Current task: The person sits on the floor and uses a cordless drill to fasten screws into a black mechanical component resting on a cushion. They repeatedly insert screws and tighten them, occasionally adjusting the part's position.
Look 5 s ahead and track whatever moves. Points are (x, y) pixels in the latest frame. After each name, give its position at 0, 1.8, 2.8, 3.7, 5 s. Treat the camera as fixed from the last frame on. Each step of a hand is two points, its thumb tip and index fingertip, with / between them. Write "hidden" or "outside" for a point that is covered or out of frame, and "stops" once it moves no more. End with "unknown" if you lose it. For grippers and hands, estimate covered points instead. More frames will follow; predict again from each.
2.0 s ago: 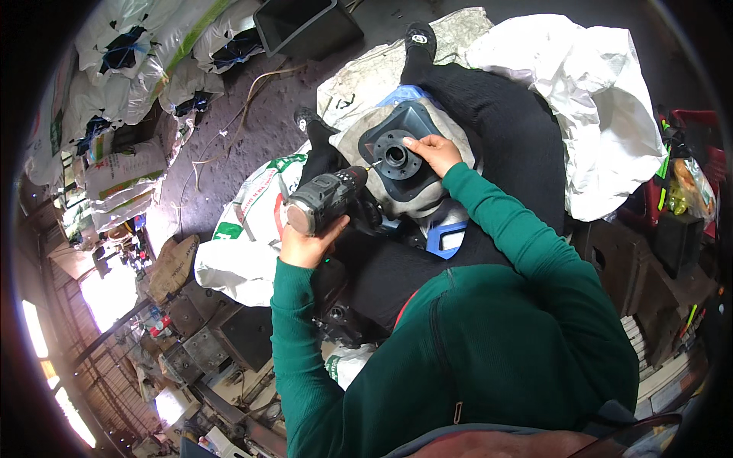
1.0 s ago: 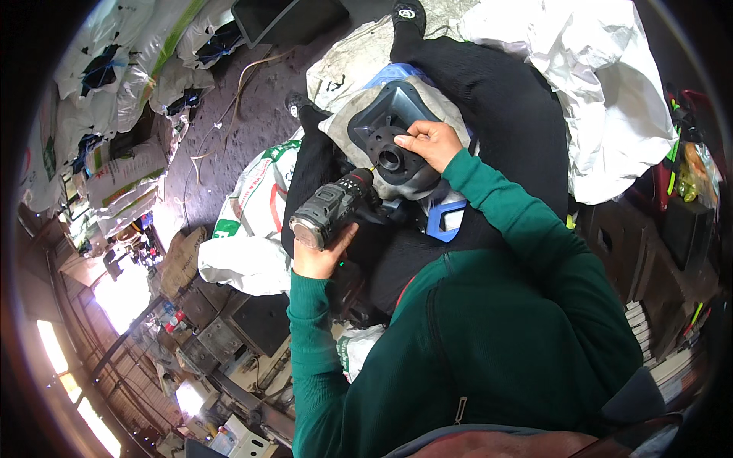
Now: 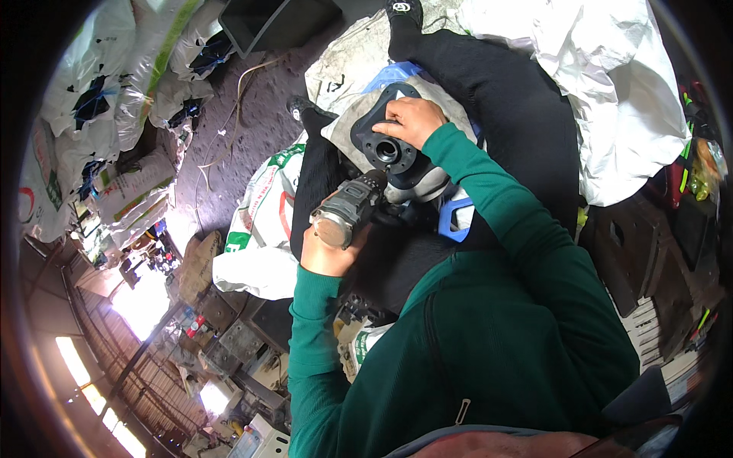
grey cordless drill: (348, 208) (367, 257) (355, 254) (359, 260) (333, 199)
left hand: (366, 231)/(347, 197) (395, 279)/(373, 249) (383, 274)/(368, 254) (378, 272)/(363, 246) (351, 217)/(332, 187)
right hand: (376, 129)/(396, 121) (426, 158)/(403, 148) (422, 169)/(413, 177) (417, 166)/(410, 171) (394, 115)/(398, 118)

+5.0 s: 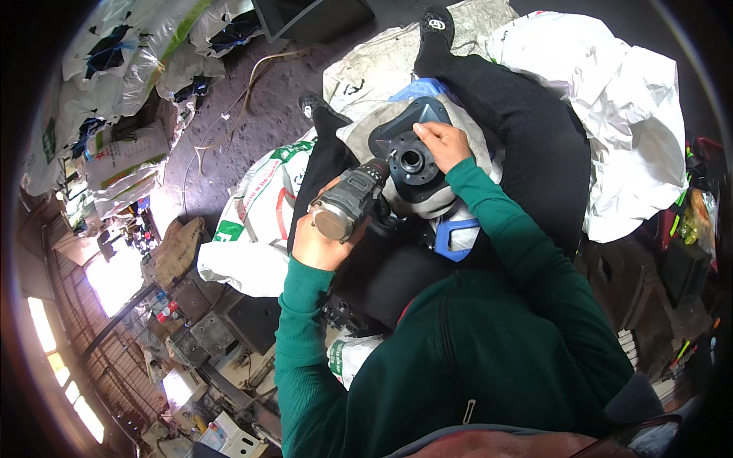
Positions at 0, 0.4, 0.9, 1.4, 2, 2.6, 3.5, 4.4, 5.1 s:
grey cordless drill: (348, 202) (336, 213) (331, 215) (330, 220) (381, 302) (402, 301) stops
left hand: (365, 223)/(350, 190) (358, 228)/(345, 194) (354, 234)/(340, 216) (353, 238)/(341, 221) (388, 318)/(382, 282) (403, 166)/(389, 150) (371, 140)/(369, 140) (383, 136)/(382, 139) (393, 154)/(386, 151)
right hand: (417, 129)/(419, 132) (419, 127)/(420, 132) (419, 126)/(421, 129) (422, 127)/(433, 140) (424, 127)/(436, 142) (426, 127)/(436, 139) (427, 129)/(424, 128) (422, 127)/(425, 132) (423, 127)/(432, 137)

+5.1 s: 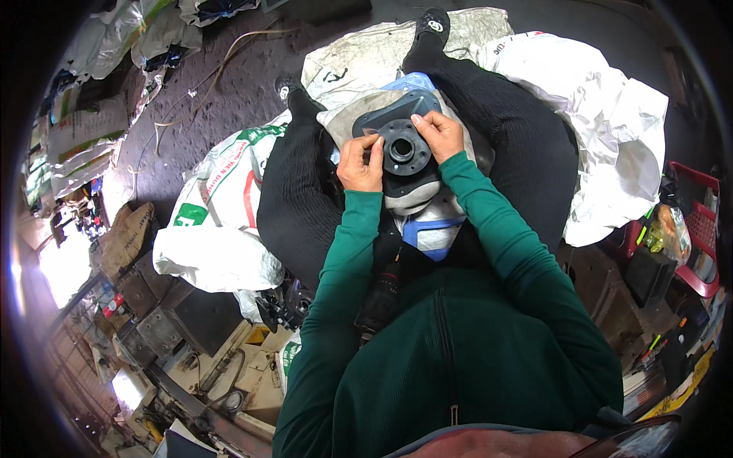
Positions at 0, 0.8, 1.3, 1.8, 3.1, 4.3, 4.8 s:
grey cordless drill: (380, 301) (377, 308) (307, 228) (315, 191) (340, 164) (376, 238) (358, 233)
black plastic horn with round flange: (400, 141) (396, 142) (397, 141) (398, 141) (398, 141) (418, 140) (418, 140)
left hand: (380, 143)/(374, 139) (356, 335)/(355, 306) (329, 244)/(324, 228) (340, 205)/(333, 191) (343, 191)/(339, 159) (398, 266)/(387, 236) (382, 261)/(370, 234)
right hand: (413, 120)/(419, 132) (411, 113)/(414, 124) (407, 123)/(416, 133) (407, 128)/(418, 141) (402, 136)/(419, 153) (452, 160)/(425, 146) (439, 160)/(423, 159)

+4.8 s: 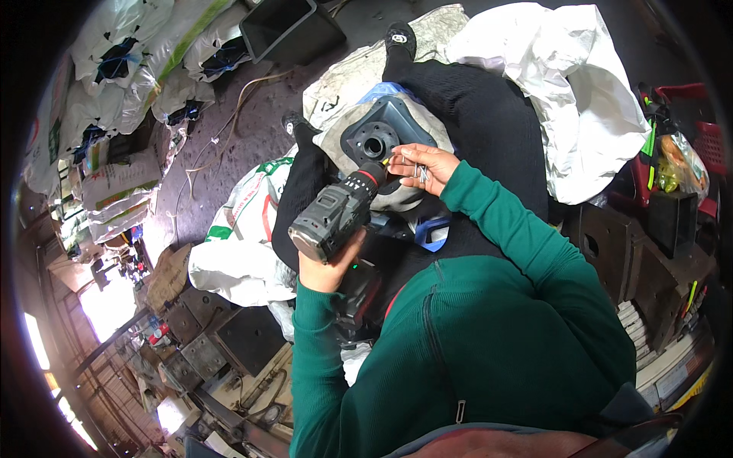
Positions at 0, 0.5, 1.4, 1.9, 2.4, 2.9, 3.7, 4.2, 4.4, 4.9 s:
grey cordless drill: (334, 216) (350, 223) (345, 183) (356, 174) (350, 172) (331, 202) (355, 215) (361, 214) (330, 192) (329, 156)
left hand: (362, 239)/(349, 219) (366, 235)/(360, 209) (354, 208)/(341, 166) (357, 200)/(359, 161) (361, 198)/(349, 174) (349, 226)/(339, 203) (377, 240)/(362, 212) (368, 231)/(365, 197) (349, 214)/(337, 182) (336, 185)/(326, 164)
right hand: (407, 149)/(395, 153) (403, 148)/(394, 151) (393, 164)/(397, 166) (384, 171)/(390, 176) (383, 166)/(395, 173) (415, 145)/(405, 143) (414, 145)/(395, 144) (408, 143)/(390, 148) (410, 134)/(396, 142) (386, 141)/(389, 148)

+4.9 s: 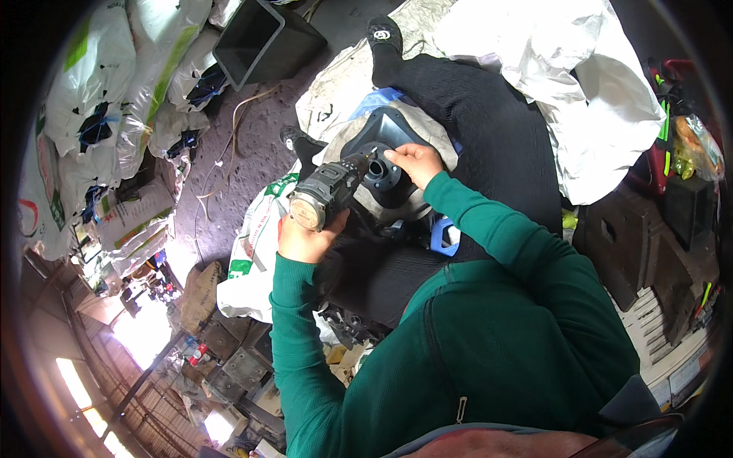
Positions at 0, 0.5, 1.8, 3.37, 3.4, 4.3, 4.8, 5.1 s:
grey cordless drill: (328, 192) (328, 200) (411, 290) stops
black plastic horn with round flange: (384, 155) (384, 151) (313, 316) hidden hidden hidden hidden hidden
black square plastic horn: hidden hidden hidden hidden hidden (326, 244) (383, 150) (390, 150)
left hand: (341, 219)/(328, 196) (343, 214)/(330, 175) (301, 338)/(304, 329) (269, 233)/(268, 234) (267, 236)/(266, 238) (274, 269)/(281, 256) (354, 171)/(336, 170) (364, 273)/(357, 254)
right hand: (386, 155)/(390, 160) (382, 164)/(392, 172) (322, 304)/(328, 303) (560, 22)/(543, 8) (569, 25)/(549, 8) (548, 84)/(555, 87) (548, 90)/(556, 89) (571, 84)/(579, 82)

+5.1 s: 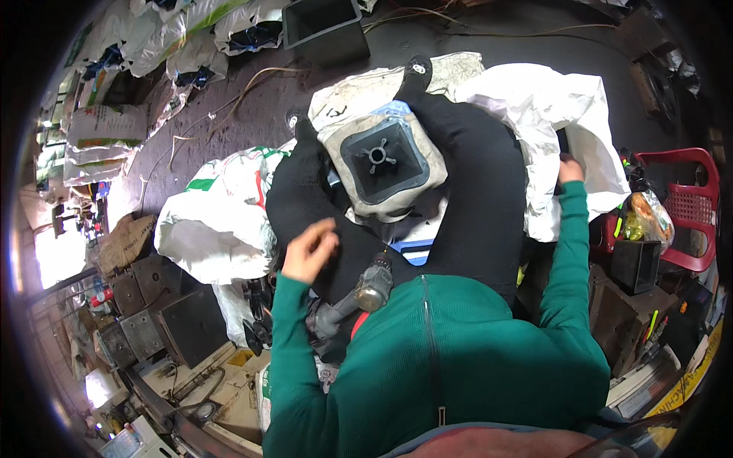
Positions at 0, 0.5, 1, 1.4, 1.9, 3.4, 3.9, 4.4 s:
grey cordless drill: (366, 291) (376, 285) (371, 284) (317, 250) (337, 248) (312, 176) (304, 165) (302, 167)
round black flange with holes: hidden (381, 152) (377, 153) (374, 153) (374, 153) (371, 161) (365, 158) (364, 160)
left hand: (333, 243)/(330, 225) (366, 308)/(363, 263) (366, 304)/(359, 261) (338, 279)/(313, 230) (363, 270)/(335, 223) (329, 192)/(319, 168) (324, 181)/(310, 162) (322, 185)/(311, 166)
right hand: (551, 155)/(557, 158) (388, 166)/(386, 136) (377, 165)/(381, 138) (413, 170)/(396, 152) (404, 178)/(393, 163) (384, 151)/(386, 159) (379, 150)/(380, 156) (378, 152)/(379, 157)

